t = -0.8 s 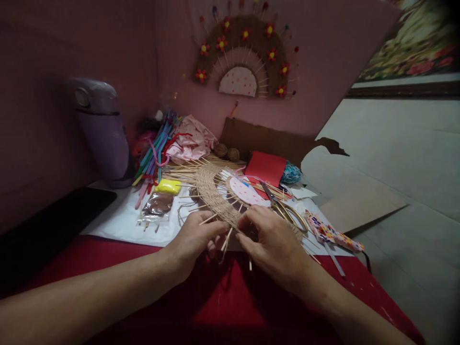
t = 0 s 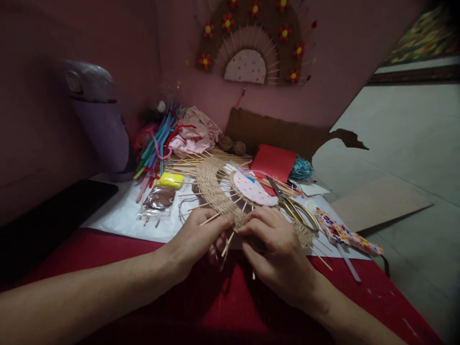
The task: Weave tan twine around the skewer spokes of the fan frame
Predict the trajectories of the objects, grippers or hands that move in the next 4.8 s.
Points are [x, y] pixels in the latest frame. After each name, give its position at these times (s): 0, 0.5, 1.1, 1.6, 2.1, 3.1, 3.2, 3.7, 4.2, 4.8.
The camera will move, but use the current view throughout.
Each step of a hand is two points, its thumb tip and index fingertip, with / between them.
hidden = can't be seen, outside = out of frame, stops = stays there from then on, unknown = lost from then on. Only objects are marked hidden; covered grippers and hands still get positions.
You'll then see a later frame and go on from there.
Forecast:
left hand: [238, 216]/[232, 241] [234, 223]/[232, 242] [233, 224]/[233, 238] [232, 224]/[232, 238] [234, 220]/[230, 236] [237, 216]/[228, 236] stops
right hand: [246, 237]/[240, 241] [245, 231]/[245, 233] [247, 232]/[240, 234] [248, 235]/[239, 235] [251, 237]/[236, 232] [256, 226]/[241, 223] [252, 229]/[237, 226] [252, 231]/[235, 230] [253, 234]/[235, 237] [250, 236]/[233, 238]

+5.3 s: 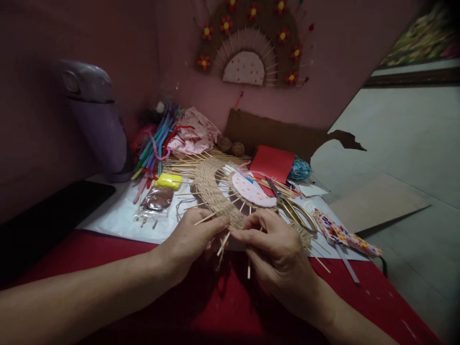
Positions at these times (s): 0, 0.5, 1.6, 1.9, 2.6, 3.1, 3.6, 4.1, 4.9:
twine-woven skewer fan frame: [244, 202] [245, 201] [246, 203] [249, 202] [254, 199] [252, 202] [246, 204] stops
left hand: [233, 219]/[224, 243] [232, 216]/[228, 240] [234, 213]/[228, 235] [232, 217]/[227, 234] [241, 214]/[233, 229] [230, 252]/[220, 258] [200, 180]/[194, 194] [187, 179]/[182, 188] [181, 183]/[184, 186]
right hand: [245, 238]/[232, 243] [252, 233]/[235, 227] [278, 224]/[272, 207] [239, 316]/[250, 331] [207, 335]/[246, 341] [233, 318]/[246, 319] [226, 286]/[241, 307] [225, 260]/[229, 265] [270, 217]/[282, 243]

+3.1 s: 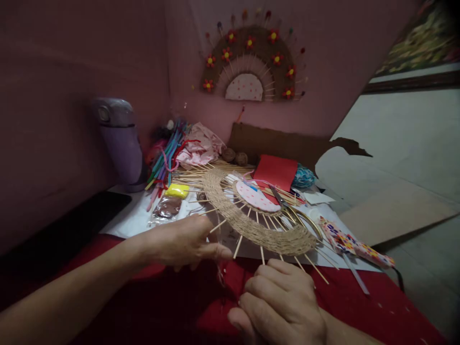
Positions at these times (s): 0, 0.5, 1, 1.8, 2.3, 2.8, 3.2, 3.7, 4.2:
twine-woven skewer fan frame: [252, 209] [246, 210] [249, 211] [249, 213] [247, 213] [246, 207] [236, 197] [230, 197] [226, 193]
left hand: [232, 253]/[224, 260] [205, 189]/[200, 201] [194, 188]/[190, 196] [189, 192]/[192, 194] [188, 192]/[193, 191] [182, 191]/[191, 190] [190, 211]/[187, 219] [209, 207]/[196, 223] [170, 186]/[174, 190]
right hand: [234, 309]/[247, 315] [228, 285]/[243, 306] [228, 262]/[233, 268] [267, 222]/[281, 247] [288, 226]/[285, 229] [293, 216]/[285, 211] [275, 188]/[268, 185] [257, 177]/[253, 176] [229, 238]/[233, 234]

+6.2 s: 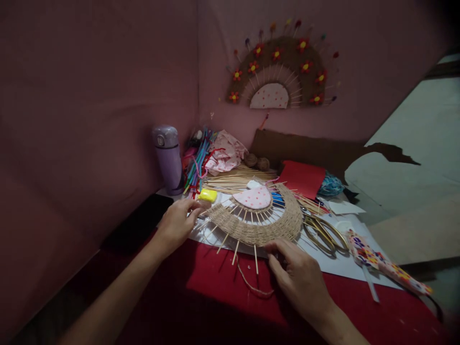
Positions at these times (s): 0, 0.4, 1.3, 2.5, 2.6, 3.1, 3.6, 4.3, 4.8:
twine-woven skewer fan frame: [254, 214] [252, 217] [246, 202] stops
left hand: [198, 210]/[200, 210] [231, 201]/[226, 206] [229, 196]/[223, 201] [220, 188]/[217, 194] [217, 183]/[214, 192] [222, 214]/[220, 218] [210, 231]/[224, 219] [224, 225]/[228, 223] [224, 226]/[226, 227]
right hand: [272, 254]/[268, 255] [275, 262]/[267, 262] [281, 226]/[274, 226] [281, 232]/[274, 229] [280, 233]/[273, 229] [278, 232]/[274, 227] [270, 242]/[263, 232] [274, 241]/[264, 236] [275, 242]/[264, 236]

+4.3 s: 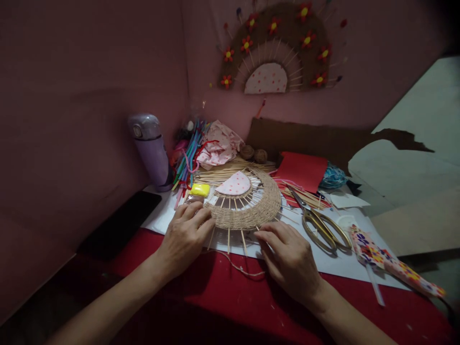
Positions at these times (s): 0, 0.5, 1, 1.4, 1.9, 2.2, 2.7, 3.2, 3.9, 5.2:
twine-woven skewer fan frame: [239, 200] [239, 200] [240, 200] [241, 201] [243, 202] [244, 201] [245, 200] [245, 198] [245, 193] [243, 197]
loose tan twine strand: [244, 272] [244, 272] [244, 272] [244, 272] [244, 274] [228, 292] [238, 278] stops
left hand: [211, 225]/[217, 222] [212, 226]/[214, 227] [185, 237]/[181, 226] [187, 240]/[181, 224] [196, 236]/[182, 218] [202, 258]/[192, 238] [192, 248]/[186, 234] [209, 221]/[214, 219] [216, 213]/[218, 206] [221, 222]/[223, 212]
right hand: [267, 242]/[256, 237] [267, 242]/[256, 237] [270, 242]/[256, 235] [272, 240]/[259, 232] [274, 238]/[263, 233] [276, 234]/[267, 229] [279, 231]/[273, 227] [277, 232]/[268, 227] [273, 226]/[270, 218] [266, 232]/[263, 232]

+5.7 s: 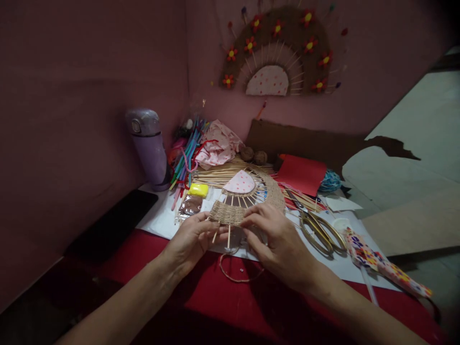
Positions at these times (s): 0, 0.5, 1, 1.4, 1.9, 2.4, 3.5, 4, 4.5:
left hand: [224, 226]/[226, 215] [225, 223]/[227, 213] [229, 220]/[231, 216] [228, 231]/[234, 216] [234, 230]/[234, 217] [234, 232]/[232, 219] [230, 222]/[231, 225] stops
right hand: [248, 228]/[242, 229] [241, 233]/[236, 234] [239, 234]/[235, 235] [242, 224]/[238, 225] [237, 227]/[235, 226] [234, 228]/[236, 231] [239, 224]/[238, 228] [244, 223]/[237, 222] [239, 232]/[240, 232]

